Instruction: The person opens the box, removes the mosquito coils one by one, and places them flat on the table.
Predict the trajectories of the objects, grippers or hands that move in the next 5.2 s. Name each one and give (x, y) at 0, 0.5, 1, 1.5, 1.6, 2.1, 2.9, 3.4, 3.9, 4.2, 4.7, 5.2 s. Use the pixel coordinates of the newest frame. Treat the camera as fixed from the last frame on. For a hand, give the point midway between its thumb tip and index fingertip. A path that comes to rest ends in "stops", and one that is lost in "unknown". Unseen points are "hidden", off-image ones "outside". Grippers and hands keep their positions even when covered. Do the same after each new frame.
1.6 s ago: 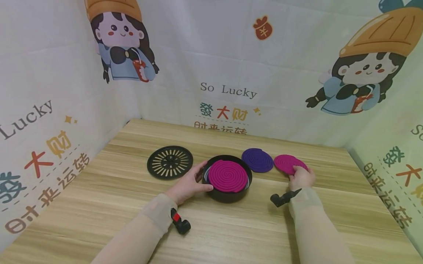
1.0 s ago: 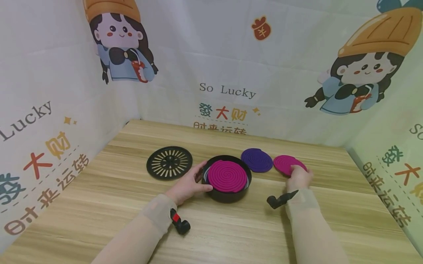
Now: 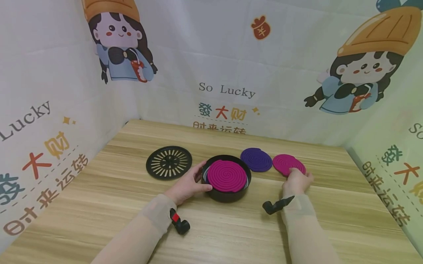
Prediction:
right hand: (290, 169) (290, 170) (290, 171) (289, 169) (286, 166) (250, 156) (233, 156) stops

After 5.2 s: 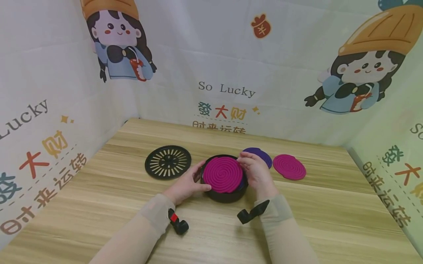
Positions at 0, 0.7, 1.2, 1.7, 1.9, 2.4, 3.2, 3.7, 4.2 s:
pink mosquito coil: (223, 175) (222, 175) (222, 175) (222, 174) (222, 174) (222, 175) (223, 173) (225, 169) (248, 158)
right hand: (233, 154) (229, 158) (227, 160) (226, 161) (225, 162) (226, 162) (228, 162) (231, 160) (251, 152)

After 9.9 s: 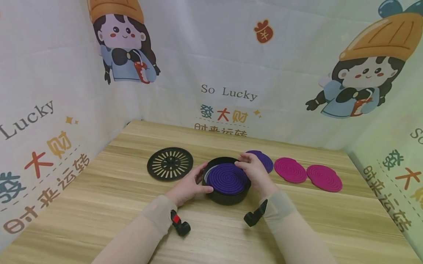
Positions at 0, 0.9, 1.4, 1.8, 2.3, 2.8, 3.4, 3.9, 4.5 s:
right hand: (232, 156) (229, 158) (230, 158) (231, 158) (229, 163) stops

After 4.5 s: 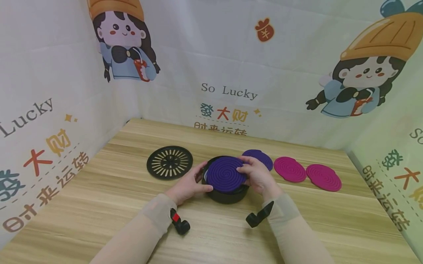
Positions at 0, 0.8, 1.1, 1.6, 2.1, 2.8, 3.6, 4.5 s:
purple mosquito coil: (226, 174) (240, 168) (253, 169) (271, 177) (274, 185) (271, 190) stops
right hand: (231, 161) (245, 158) (256, 161) (272, 168) (275, 175) (272, 179) (276, 180) (263, 164)

